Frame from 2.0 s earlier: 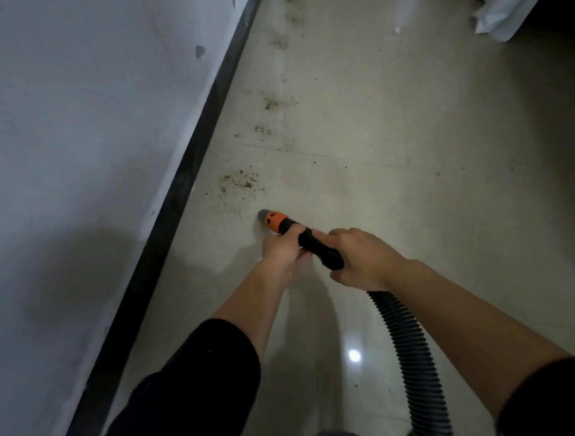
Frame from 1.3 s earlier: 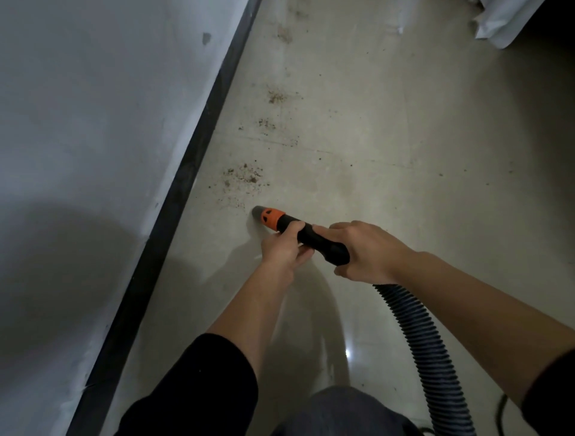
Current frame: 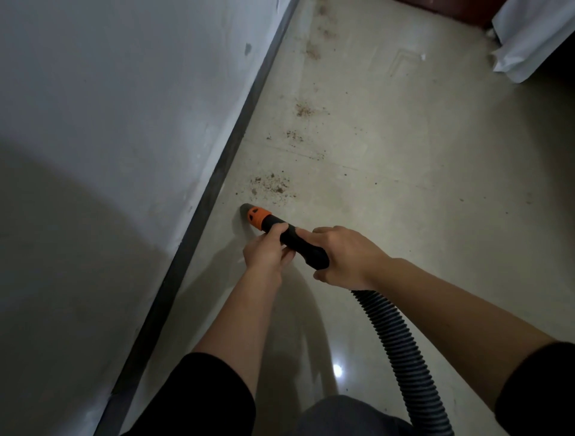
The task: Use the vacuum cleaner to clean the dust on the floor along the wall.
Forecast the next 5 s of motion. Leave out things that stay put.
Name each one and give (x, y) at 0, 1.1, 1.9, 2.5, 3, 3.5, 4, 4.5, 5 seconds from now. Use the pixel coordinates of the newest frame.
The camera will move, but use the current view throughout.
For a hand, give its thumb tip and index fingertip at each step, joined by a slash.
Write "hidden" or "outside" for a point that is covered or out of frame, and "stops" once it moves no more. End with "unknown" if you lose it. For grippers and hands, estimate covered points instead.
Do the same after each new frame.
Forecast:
black and orange vacuum nozzle with ribbed hose: (292, 238) (285, 238) (339, 249) (341, 242) (339, 225) (323, 216) (310, 221) (284, 214) (265, 207)
left hand: (289, 225)/(287, 232) (281, 226)/(280, 231) (337, 239)/(333, 242) (337, 232)/(336, 235) (335, 214)/(333, 220) (320, 206)/(317, 212) (305, 210)/(305, 217) (280, 201)/(280, 210) (260, 197)/(259, 202)
right hand: (315, 263)/(287, 222) (313, 263)/(283, 224) (365, 278)/(340, 234) (362, 274)/(342, 232) (364, 251)/(339, 214) (347, 239)/(321, 204) (337, 242)/(307, 209) (308, 236)/(282, 201) (287, 229)/(262, 194)

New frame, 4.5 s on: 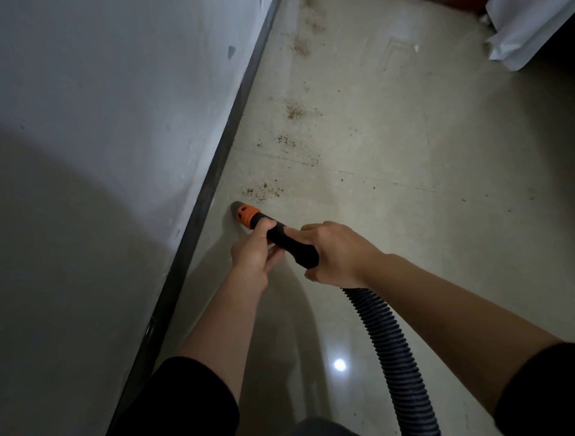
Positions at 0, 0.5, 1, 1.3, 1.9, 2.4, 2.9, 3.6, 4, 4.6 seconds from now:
black and orange vacuum nozzle with ribbed hose: (279, 236) (258, 230) (289, 228) (300, 227) (312, 214) (301, 214) (284, 214) (263, 216) (255, 206) (282, 208)
left hand: (274, 221)/(275, 229) (252, 218)/(251, 224) (284, 217)/(285, 225) (297, 216)/(297, 224) (310, 204)/(309, 211) (297, 202)/(297, 212) (283, 203)/(278, 209) (261, 206)/(259, 211) (254, 196)/(253, 202) (279, 197)/(280, 205)
right hand: (306, 262)/(276, 223) (283, 254)/(254, 216) (316, 253)/(287, 216) (328, 252)/(300, 216) (338, 238)/(313, 206) (325, 238)/(297, 199) (307, 240)/(280, 198) (287, 241)/(259, 198) (279, 230)/(254, 189) (302, 227)/(284, 195)

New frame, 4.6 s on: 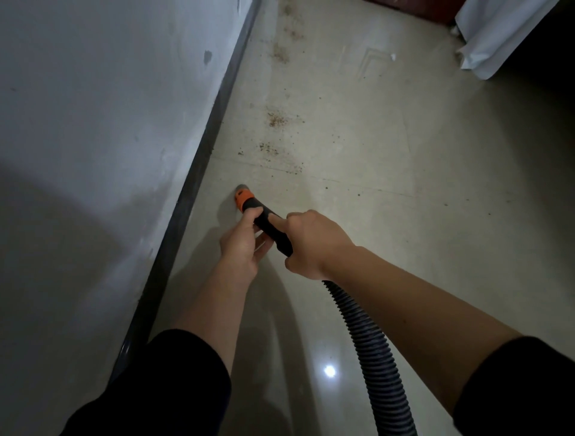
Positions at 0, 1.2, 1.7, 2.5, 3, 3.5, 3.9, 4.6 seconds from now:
black and orange vacuum nozzle with ribbed hose: (265, 221) (346, 234) (351, 220) (298, 214) (276, 212) (247, 207) (254, 207) (311, 189)
left hand: (261, 209)/(263, 217) (345, 221)/(344, 228) (348, 207)/(347, 214) (294, 202)/(295, 210) (271, 200)/(273, 208) (245, 197)/(245, 203) (252, 196)/(253, 201) (307, 180)/(304, 189)
right hand: (286, 241)/(266, 207) (368, 257)/(351, 227) (368, 241)/(355, 211) (315, 237)/(298, 202) (293, 237)/(274, 199) (266, 236)/(247, 198) (278, 231)/(255, 192) (336, 207)/(314, 177)

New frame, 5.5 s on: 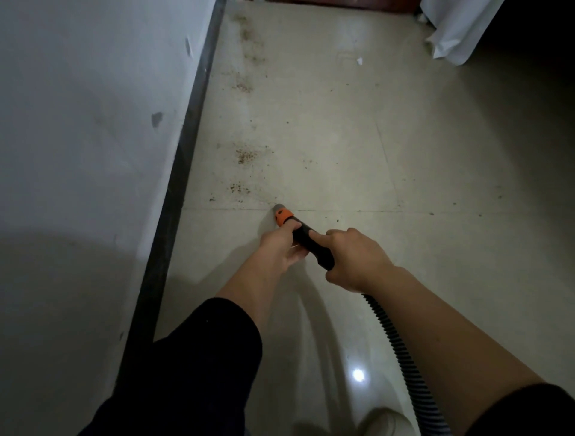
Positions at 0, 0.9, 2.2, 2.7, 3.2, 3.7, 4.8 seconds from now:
black and orange vacuum nozzle with ribbed hose: (304, 236) (267, 234) (206, 247) (203, 238) (222, 229) (248, 231) (298, 230)
left hand: (300, 227)/(299, 234) (263, 224)/(264, 231) (206, 236)/(211, 240) (202, 228)/(205, 236) (221, 219)/(222, 229) (248, 220)/(248, 227) (298, 218)/(296, 226)
right hand: (325, 254)/(306, 223) (285, 250)/(267, 222) (230, 261)/(199, 232) (224, 253)/(202, 230) (239, 247)/(220, 213) (265, 250)/(248, 214) (314, 252)/(303, 214)

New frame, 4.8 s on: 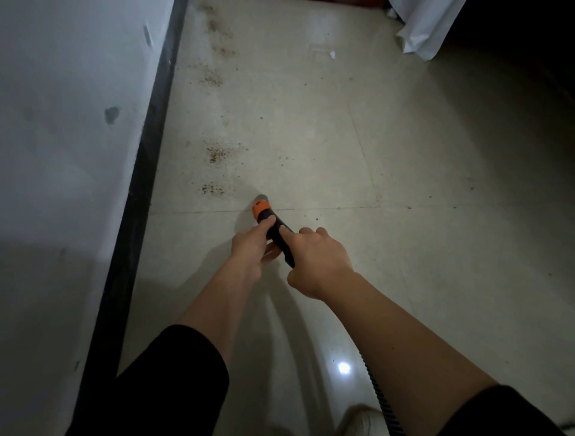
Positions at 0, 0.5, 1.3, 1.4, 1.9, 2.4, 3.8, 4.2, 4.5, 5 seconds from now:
black and orange vacuum nozzle with ribbed hose: (276, 232) (262, 230) (233, 222) (230, 220) (218, 217) (236, 214) (268, 215) (291, 196) (312, 183) (323, 160)
left hand: (275, 219)/(273, 228) (261, 218)/(258, 227) (233, 212)/(235, 220) (230, 212)/(232, 219) (218, 209)/(220, 216) (235, 206)/(239, 214) (267, 208)/(270, 215) (288, 190)/(290, 196) (308, 179)/(309, 186) (318, 156)/(318, 166)
right hand: (293, 256)/(280, 216) (278, 253)/(262, 214) (252, 242)/(235, 206) (249, 241)/(232, 207) (237, 238)/(219, 202) (253, 240)/(238, 203) (283, 245)/(269, 202) (311, 214)/(293, 185) (336, 201)/(316, 174) (348, 170)/(329, 152)

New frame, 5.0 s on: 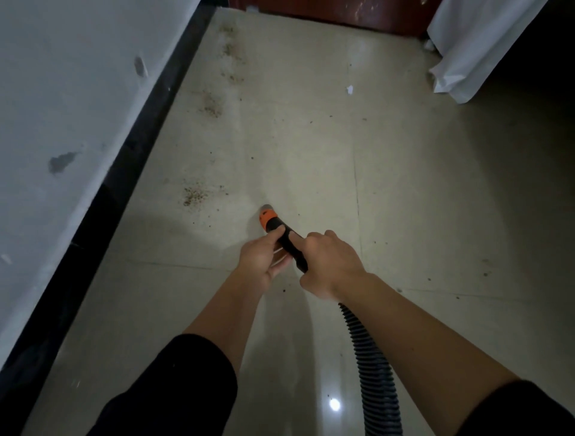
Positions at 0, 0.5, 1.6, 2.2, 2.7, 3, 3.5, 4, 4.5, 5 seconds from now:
black and orange vacuum nozzle with ribbed hose: (286, 239) (266, 229) (205, 265) (170, 258) (146, 259) (137, 272) (135, 260) (140, 252) (178, 256) (207, 257)
left hand: (284, 231)/(286, 238) (266, 223)/(268, 229) (206, 257)/(209, 261) (170, 248)/(173, 251) (145, 250)/(150, 252) (137, 262)/(143, 265) (134, 249)/(142, 252) (139, 241)/(148, 243) (178, 247)/(183, 251) (206, 249)/(211, 253)
right hand: (305, 264)/(289, 236) (294, 248)/(266, 219) (231, 290)/(201, 253) (193, 283)/(165, 244) (169, 286)/(138, 248) (163, 297)/(129, 258) (159, 288)/(129, 248) (160, 281)/(136, 238) (200, 284)/(176, 241) (229, 286)/(205, 243)

